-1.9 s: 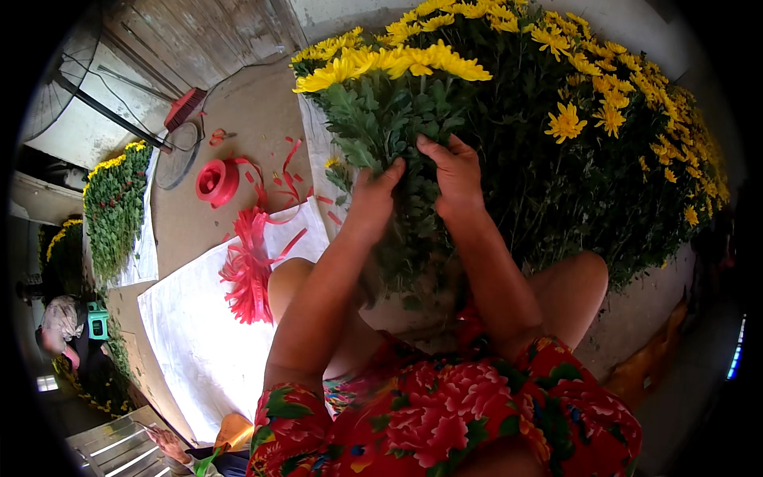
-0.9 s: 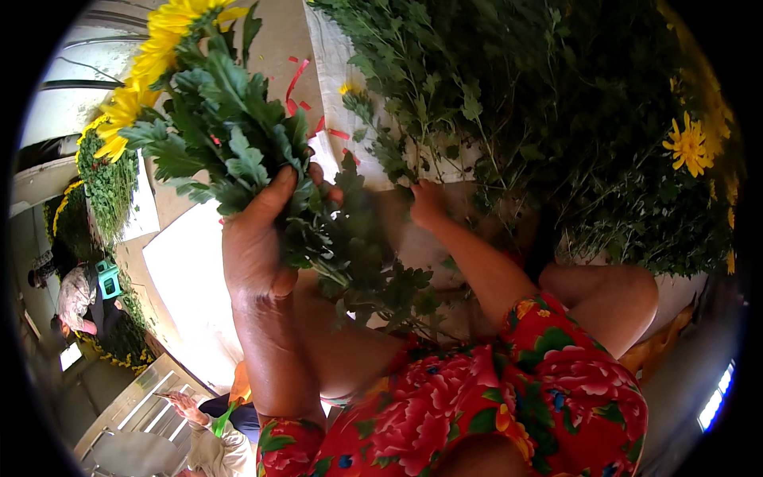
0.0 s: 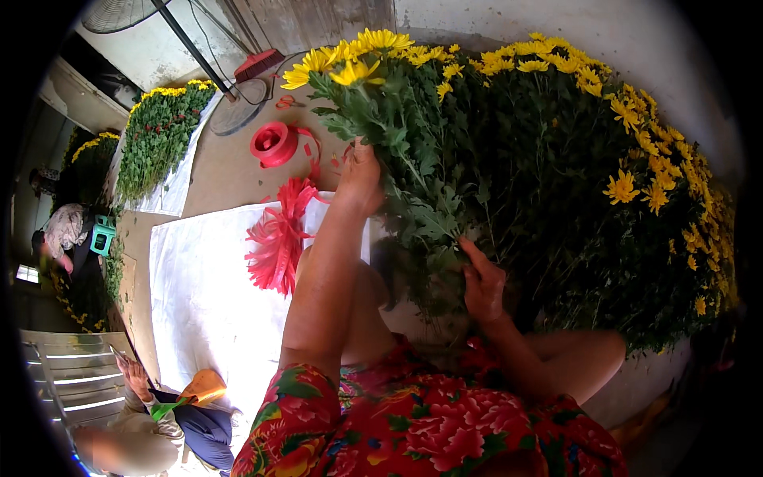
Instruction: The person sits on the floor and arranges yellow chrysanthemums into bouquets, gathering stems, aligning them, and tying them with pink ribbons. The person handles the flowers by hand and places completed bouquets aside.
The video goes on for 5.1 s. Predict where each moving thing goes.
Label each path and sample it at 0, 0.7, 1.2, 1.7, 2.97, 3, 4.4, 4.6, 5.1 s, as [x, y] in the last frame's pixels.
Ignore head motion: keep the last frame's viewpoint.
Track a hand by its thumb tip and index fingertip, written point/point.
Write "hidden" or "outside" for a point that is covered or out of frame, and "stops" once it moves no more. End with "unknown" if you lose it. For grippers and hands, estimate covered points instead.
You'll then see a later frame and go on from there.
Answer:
yellow chrysanthemum bouquet: [387, 149] [361, 150] [387, 139] [428, 146] [451, 166] [450, 165] [450, 174] [457, 166] [461, 157]
yellow chrysanthemum stem: hidden hidden [487, 141] [462, 171] hidden hidden hidden hidden hidden
yellow chrysanthemum stem: hidden hidden hidden hidden hidden hidden [638, 205] [638, 179] [495, 149]
left hand: [360, 120]/[389, 123] [378, 145]/[385, 149] [393, 137]/[396, 138] [419, 122]/[423, 129] [415, 118]/[460, 120] [415, 119]/[460, 121] [448, 153]/[455, 157] [464, 161]/[471, 161] [465, 150]/[465, 139]
right hand: [470, 265]/[465, 240] [477, 188]/[489, 180] [491, 228]/[501, 212] [477, 249]/[490, 214] [467, 195]/[484, 159] [466, 195]/[484, 158] [633, 211]/[637, 217] [632, 192]/[638, 192] [503, 199]/[513, 159]

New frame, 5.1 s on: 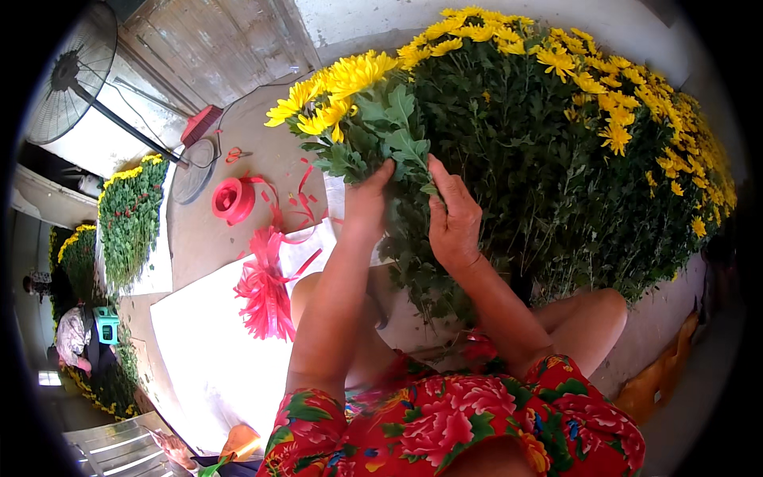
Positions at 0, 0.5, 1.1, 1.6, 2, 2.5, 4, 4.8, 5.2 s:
yellow chrysanthemum bouquet: [384, 173] [383, 182] [405, 176] [401, 178] [389, 178] [386, 175] [377, 183] [371, 174] [365, 181]
yellow chrysanthemum stem: hidden hidden [572, 159] [568, 154] [423, 170] hidden hidden hidden hidden
leafy chrysanthemum stem: hidden hidden hidden hidden hidden hidden [551, 120] [376, 161] [363, 139]
left hand: [389, 163]/[388, 150] [372, 171]/[376, 163] [392, 173]/[393, 170] [402, 175]/[401, 172] [407, 171]/[397, 159] [392, 176]/[391, 171] [386, 164]/[385, 161] [388, 177]/[389, 173] [392, 184]/[377, 161]
right hand: [437, 200]/[431, 159] [413, 216]/[409, 189] [560, 169]/[571, 167] [560, 176]/[567, 171] [449, 221]/[453, 195] [405, 244]/[400, 215] [544, 158]/[557, 144] [410, 228]/[406, 209] [380, 171]/[385, 155]

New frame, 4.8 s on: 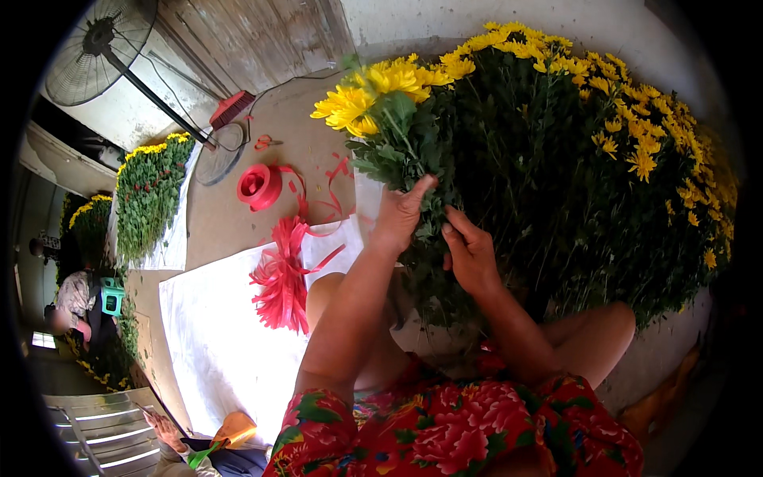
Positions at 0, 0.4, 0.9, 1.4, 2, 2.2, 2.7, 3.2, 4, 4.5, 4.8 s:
yellow chrysanthemum bouquet: [411, 173] [408, 178] [399, 182] [375, 192] [376, 183] [376, 181] [385, 167] [413, 175] [415, 169] [428, 169] [435, 172]
leafy chrysanthemum stem: [417, 161] [415, 137] [401, 124] hidden hidden hidden hidden hidden hidden hidden hidden
leafy chrysanthemum stem: hidden hidden hidden [452, 188] [443, 171] [461, 137] [415, 157] [441, 127] hidden hidden hidden
left hand: [429, 178]/[428, 175] [431, 185]/[418, 161] [416, 186]/[402, 165] [397, 201]/[394, 186] [398, 188]/[394, 179] [394, 185]/[386, 177] [412, 174]/[409, 164] [435, 190]/[429, 166] [418, 180]/[423, 172] [443, 188]/[443, 169] [458, 186]/[453, 167]
right hand: [445, 230]/[441, 211] [427, 170]/[434, 155] [401, 157]/[407, 144] [460, 226]/[460, 225] [461, 209]/[468, 199] [476, 223]/[483, 202] [463, 257]/[459, 234] [454, 175]/[460, 163] [503, 204]/[508, 192] [484, 194]/[497, 168] [478, 189]/[476, 153]

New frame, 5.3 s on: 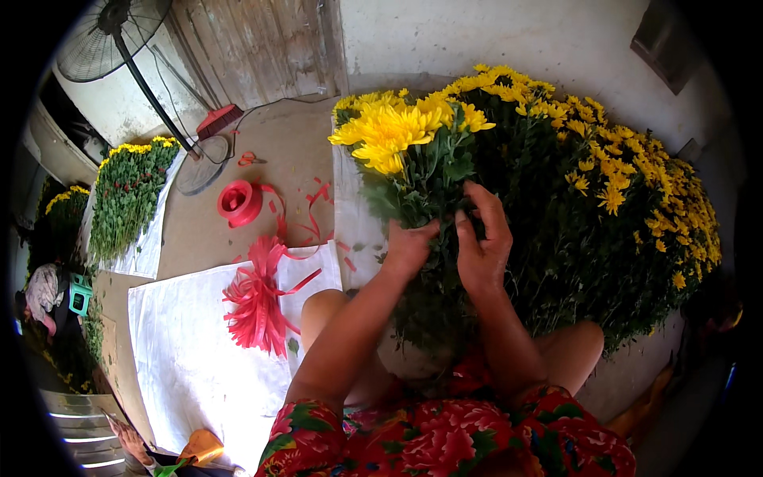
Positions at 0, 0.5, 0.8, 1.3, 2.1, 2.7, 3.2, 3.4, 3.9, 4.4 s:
yellow chrysanthemum bouquet: [427, 203] [578, 133] [532, 278] [510, 341] [486, 335] [493, 332] [497, 333] [499, 338] [538, 332] [491, 319]
pink ribbon strip: hidden hidden hidden hidden hidden hidden hidden hidden [523, 371] [489, 369]
left hand: [445, 220]/[439, 203] [572, 160]/[573, 140] [564, 285]/[575, 269] [528, 367]/[545, 337] [466, 343]/[464, 324] [475, 343]/[478, 324] [478, 343]/[478, 324] [482, 345]/[481, 327] [512, 361]/[520, 332] [472, 346]/[467, 317]
right hand: [462, 222]/[467, 189] [563, 317]/[577, 290] [572, 360]/[604, 335] [534, 349]/[540, 315] [599, 364]/[608, 353] [492, 365]/[495, 366] [498, 384]/[495, 384] [498, 382]/[497, 383] [537, 333]/[537, 324] [506, 389]/[504, 378]

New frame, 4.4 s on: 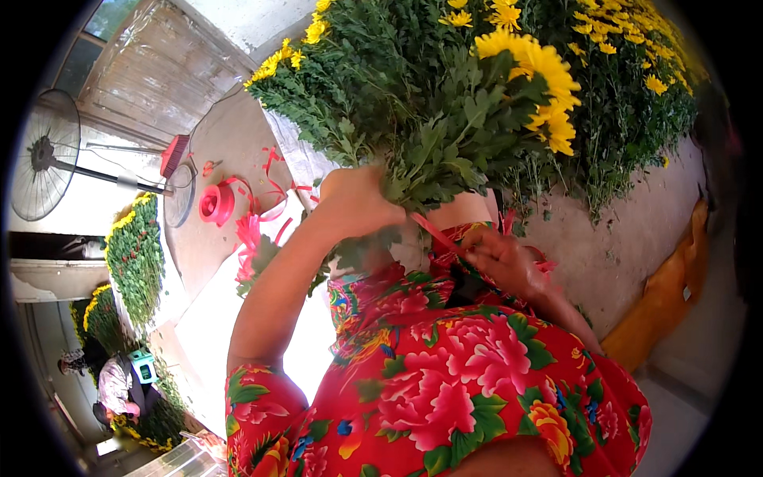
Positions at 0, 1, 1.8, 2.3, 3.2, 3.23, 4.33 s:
yellow chrysanthemum bouquet: [411, 179] [358, 265] [305, 245] [365, 217] [377, 196] [375, 194] [420, 158]
pink ribbon strip: [439, 235] [422, 194] [409, 199] [419, 204] [415, 230] [414, 229] [430, 208]
left hand: [398, 214]/[388, 189] [423, 217]/[424, 207] [404, 184]/[412, 200] [426, 199]/[429, 196] [409, 209]/[412, 201] [410, 209]/[412, 200] [421, 207]/[424, 202]
right hand: [474, 254]/[468, 242] [429, 179]/[424, 179] [427, 179]/[422, 184] [425, 184]/[413, 185] [429, 203]/[419, 194] [427, 202]/[417, 193] [452, 213]/[452, 212]

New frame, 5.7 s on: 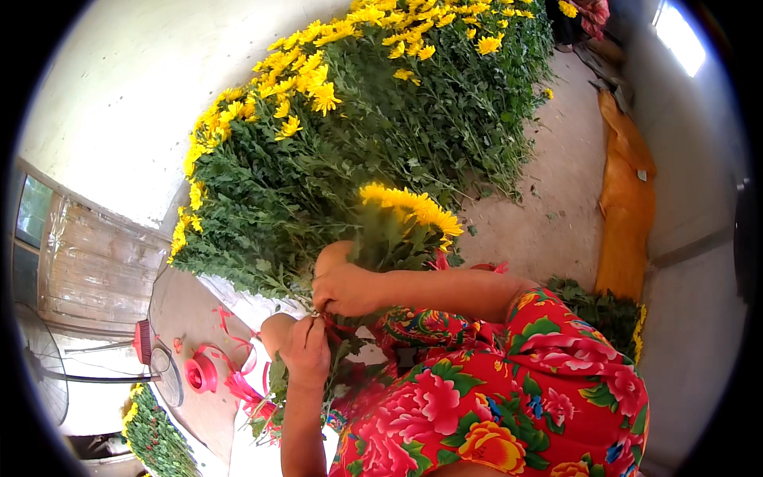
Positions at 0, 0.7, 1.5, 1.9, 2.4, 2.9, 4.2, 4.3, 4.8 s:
yellow chrysanthemum bouquet: [358, 284] [358, 297] [656, 262] [633, 275] stops
pink ribbon strip: [322, 317] [337, 347] [624, 261] hidden hidden hidden hidden hidden hidden
handful of yellow chrysanthemums: hidden hidden hidden hidden [439, 87] [439, 87] [439, 70] [409, 80] [373, 138]
left hand: [321, 328]/[323, 318] [338, 362]/[298, 317] [372, 219]/[373, 194] [259, 258]/[252, 242] [252, 310]/[246, 302] [237, 322]/[239, 320] [251, 322]/[250, 317] [252, 321]/[251, 315] [262, 310]/[261, 305]
right hand: [330, 311]/[323, 311] [341, 344]/[343, 340] [575, 266]/[576, 271] [570, 304]/[586, 329] [460, 137]/[472, 130] [474, 84]/[517, 66] [441, 82]/[444, 72] [417, 95]/[423, 81] [393, 147]/[399, 110]

